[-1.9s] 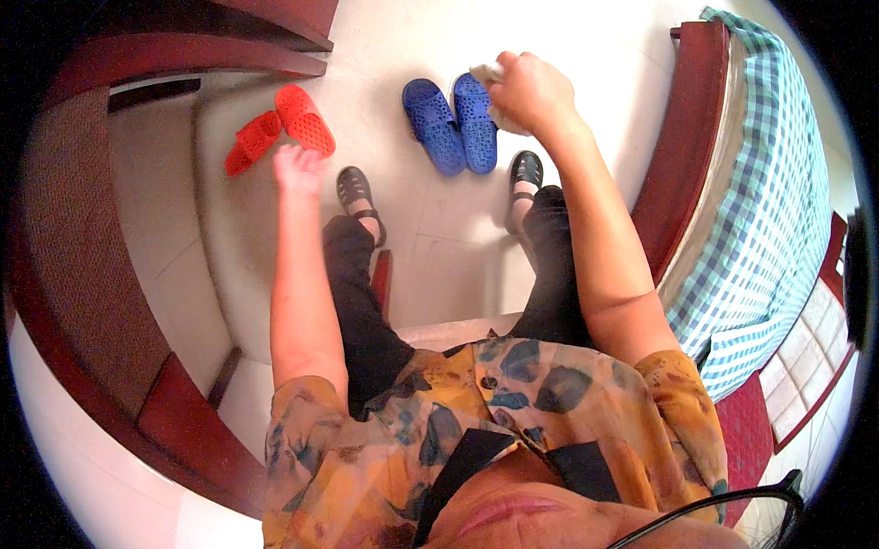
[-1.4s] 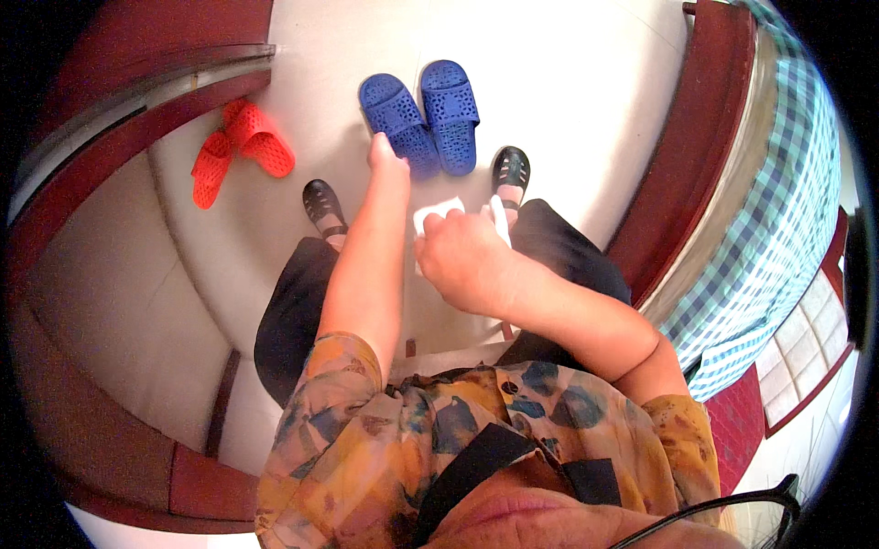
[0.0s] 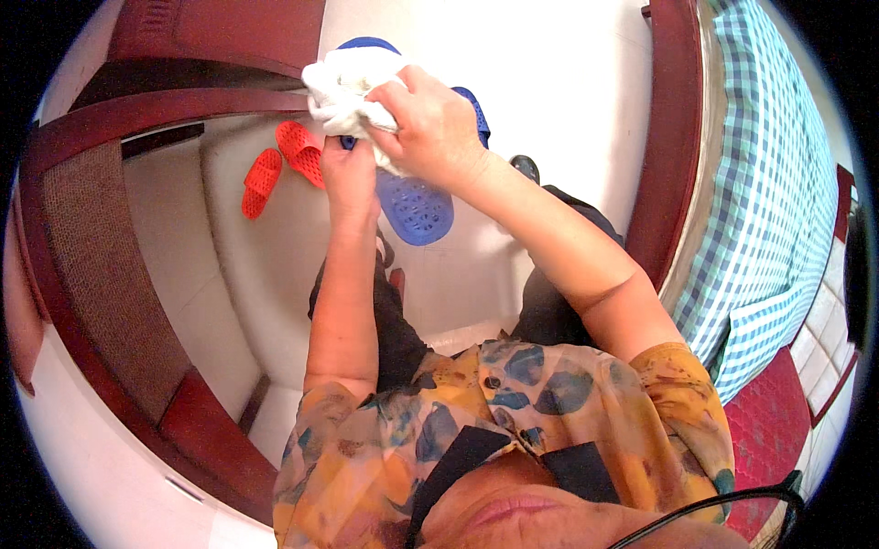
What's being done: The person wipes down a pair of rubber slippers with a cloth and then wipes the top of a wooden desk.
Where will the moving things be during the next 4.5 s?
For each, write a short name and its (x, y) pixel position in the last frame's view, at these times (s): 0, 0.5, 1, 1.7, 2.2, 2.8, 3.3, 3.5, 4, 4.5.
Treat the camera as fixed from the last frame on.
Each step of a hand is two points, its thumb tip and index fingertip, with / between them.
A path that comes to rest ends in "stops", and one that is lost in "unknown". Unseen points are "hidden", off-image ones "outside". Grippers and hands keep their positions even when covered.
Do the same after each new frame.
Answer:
white cloth: (346, 91) (444, 39) (409, 66) (385, 31) (425, 54) (399, 81) (447, 73) (322, 107) (488, 77) (473, 150)
blue rubber slipper: (409, 196) (347, 115) (394, 119) (357, 105) (329, 113) (322, 104) (325, 102) (366, 87) (364, 148) (364, 148)
left hand: (370, 118)/(357, 103) (357, 97)/(350, 98) (405, 115)/(392, 100) (326, 92)/(340, 78) (291, 107)/(299, 97) (282, 115)/(290, 97) (286, 121)/(293, 108) (315, 105)/(315, 93) (317, 129)/(310, 131) (441, 138)/(456, 150)
right hand: (373, 125)/(383, 103) (427, 52)/(443, 30) (404, 65)/(418, 45) (400, 64)/(400, 41) (436, 52)/(430, 24) (399, 81)/(400, 56) (446, 75)/(438, 56) (378, 138)/(360, 126) (493, 61)/(488, 42) (497, 153)/(485, 140)

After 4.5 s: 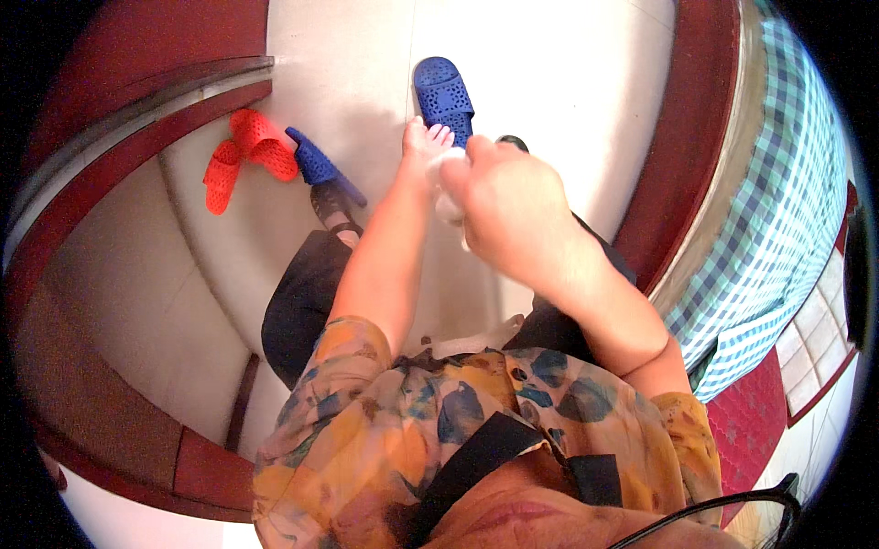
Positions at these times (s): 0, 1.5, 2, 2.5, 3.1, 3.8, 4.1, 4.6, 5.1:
white cloth: (450, 189) (319, 104) (164, 172) (488, 17) (466, 13) (464, 13) (267, 122) (372, 38) (420, 55)
blue rubber slipper: (444, 103) (265, 116) (186, 219) (297, 109) (258, 84) (308, 94) (247, 45) (275, 111) (298, 147)
left hand: (416, 113)/(436, 122) (243, 155)/(276, 114) (313, 152)/(288, 124) (253, 133)/(280, 108) (220, 139)/(250, 99) (247, 127)/(288, 80) (244, 126)/(263, 85) (237, 118)/(256, 97) (361, 149)/(351, 123)
right hand: (482, 192)/(467, 177) (326, 126)/(315, 96) (285, 194)/(254, 185) (458, 1)/outside (442, 5)/outside outside (309, 184)/(306, 154) (401, 25)/(419, 1) (433, 16)/outside

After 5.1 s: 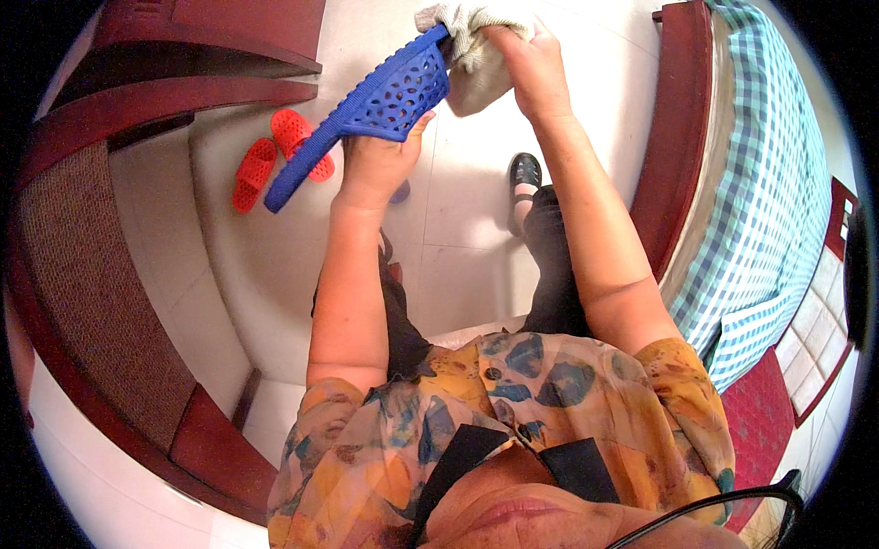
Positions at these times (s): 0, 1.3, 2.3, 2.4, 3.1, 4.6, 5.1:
white cloth: (475, 52) (511, 27) (425, 30) (417, 39) (403, 93) (498, 26) (463, 55)
blue rubber slipper: (371, 110) (345, 86) (371, 134) (369, 130) (349, 67) (365, 57) (341, 52)
left hand: (428, 111)/(422, 92) (285, 91)/(293, 72) (313, 89)/(362, 72) (312, 91)/(360, 71) (301, 107)/(326, 76) (322, 103)/(341, 84) (310, 88)/(324, 75)
right hand: (488, 26)/(486, 8) (502, 32)/(519, 17) (413, 62)/(415, 24) (408, 73)/(409, 33) (389, 102)/(410, 77) (495, 14)/outside (473, 53)/(477, 31)

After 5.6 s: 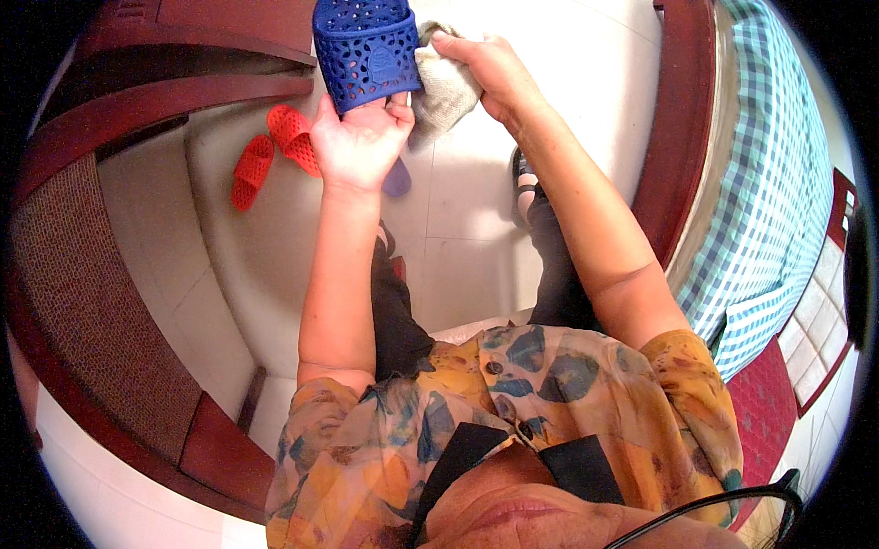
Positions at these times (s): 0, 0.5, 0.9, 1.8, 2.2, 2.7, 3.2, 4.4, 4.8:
white cloth: (444, 82) (317, 82) (511, 27) (441, 25) (376, 62) (330, 113) (501, 34) (360, 67) (449, 17)
blue rubber slipper: (367, 49) (399, 14) (318, 80) (349, 68) (287, 141) (348, 36) (322, 74) (298, 130) (365, 60)
left hand: (326, 85)/(362, 56) (313, 86)/(355, 51) (278, 100)/(311, 62) (334, 78)/(345, 58) (362, 79)/(357, 62) (303, 84)/(331, 59) (289, 86)/(324, 52) (395, 90)/(393, 77) (318, 66)/(354, 38)
right hand: (434, 40)/(430, 42) (379, 108)/(357, 84) (498, 2)/outside (443, 28)/outside (462, 53)/(445, 36) (401, 110)/(360, 108) (519, 1)/outside (420, 72)/(403, 39) (445, 42)/(443, 13)

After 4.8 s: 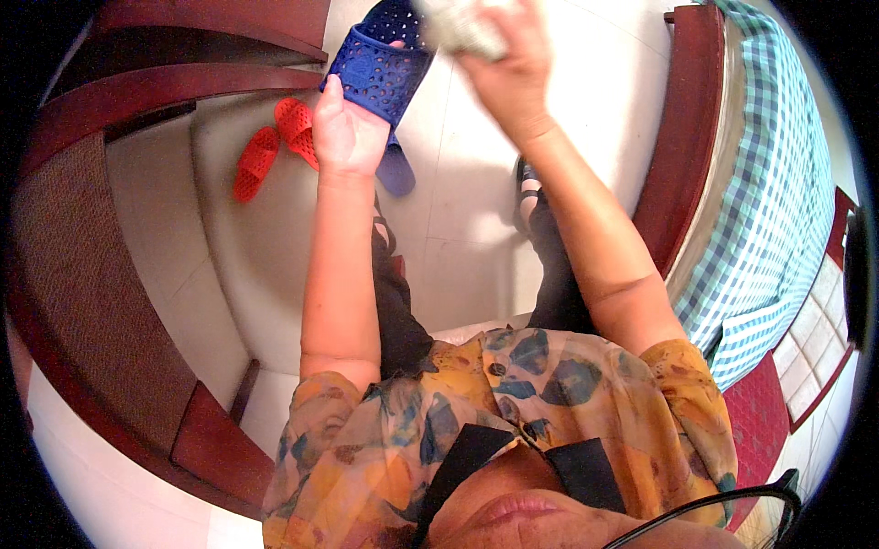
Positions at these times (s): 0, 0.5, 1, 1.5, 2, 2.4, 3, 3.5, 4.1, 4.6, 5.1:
white cloth: (461, 25) (519, 113) (505, 288) (613, 260) (588, 243) (595, 239) (600, 232) (586, 233) (558, 269) (269, 526) (243, 471)
blue rubber slipper: (380, 66) (369, 150) (368, 191) (262, 333) (270, 281) (258, 259) stops
left hand: (330, 67)/(366, 40) (313, 169)/(344, 126) (315, 261)/(328, 238) (235, 413)/(242, 364) (257, 306)/(264, 290) (328, 317)/(331, 308) (341, 322)/(337, 312) (351, 320)/(354, 317) (328, 373)/(327, 350) (272, 546)/(253, 532) (236, 496)/(233, 484)
right hand: (457, 49)/(456, 20) (500, 106)/(522, 82) (511, 277)/(517, 256) (625, 268)/(652, 249) (603, 250)/(627, 230) (611, 243)/(634, 224) (618, 239)/(640, 216) (606, 235)/(626, 207) (596, 288)/(595, 235) (503, 343)/(494, 321) (519, 217)/(521, 206)

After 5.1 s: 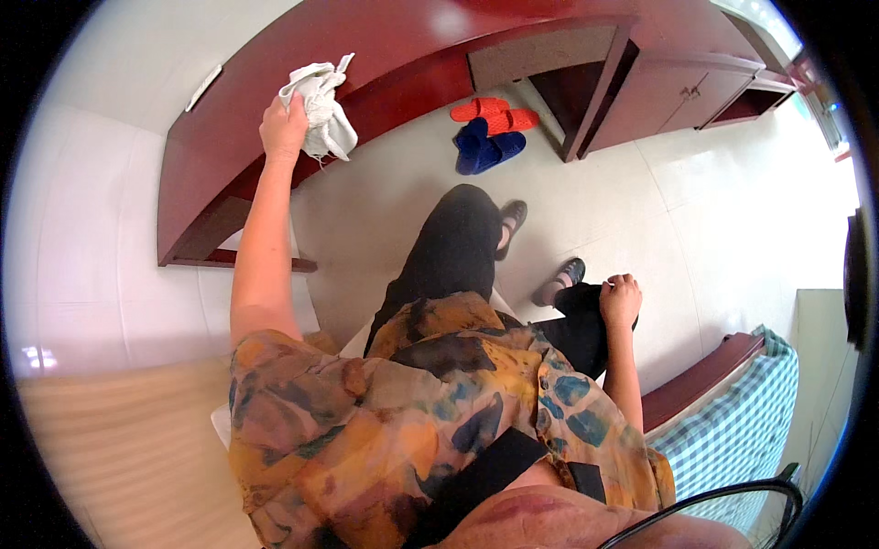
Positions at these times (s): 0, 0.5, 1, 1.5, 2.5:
white cloth: (323, 110) (353, 99) (239, 145) outside (366, 60)
left hand: (298, 93)/(293, 98) (332, 87)/(319, 67) (184, 161)/(182, 150) (191, 163)/(180, 149) (180, 160)/(175, 150)
right hand: (608, 284)/(611, 284) (568, 212)/(559, 202) (237, 159)/(221, 115) (400, 0)/outside (383, 98)/(362, 64)

